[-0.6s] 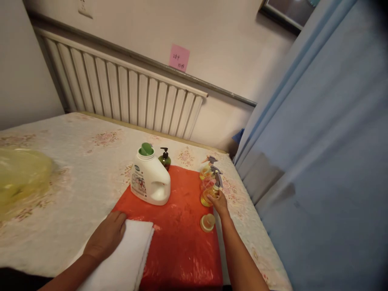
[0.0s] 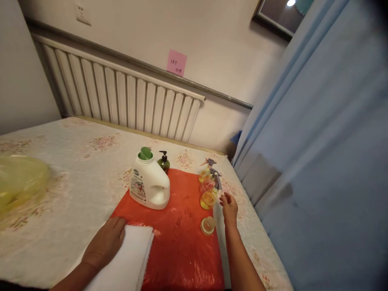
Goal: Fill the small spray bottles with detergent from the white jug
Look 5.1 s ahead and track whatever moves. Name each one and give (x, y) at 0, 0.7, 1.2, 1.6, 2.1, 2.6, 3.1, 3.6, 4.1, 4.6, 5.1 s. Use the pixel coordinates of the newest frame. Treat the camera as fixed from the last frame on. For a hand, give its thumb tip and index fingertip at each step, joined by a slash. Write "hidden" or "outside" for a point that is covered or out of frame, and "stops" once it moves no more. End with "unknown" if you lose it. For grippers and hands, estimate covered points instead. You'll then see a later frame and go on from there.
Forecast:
left hand: (123, 226)/(126, 228) (123, 226)/(126, 229) (123, 226)/(125, 229) (123, 226)/(125, 229) (123, 226)/(126, 229) (123, 226)/(125, 229) (122, 226)/(125, 230) (123, 226)/(125, 230) (122, 228)/(126, 226) (119, 233)/(127, 226) (121, 230)/(126, 228)
right hand: (222, 195)/(222, 192) (221, 188)/(218, 181) (220, 187)/(219, 186) (218, 187)/(217, 186) (213, 193)/(219, 188) (208, 197)/(212, 195) (209, 196)/(213, 194) (215, 200)/(217, 197) (176, 177)/(176, 173) (160, 162)/(161, 161) (174, 158)/(177, 157)

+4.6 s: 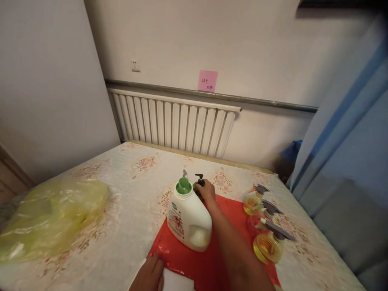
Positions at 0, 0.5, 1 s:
dark green pump bottle: (199, 189) (212, 191) (227, 287)
right hand: (198, 184)/(199, 183) (215, 184)/(217, 181) (236, 266)/(238, 260)

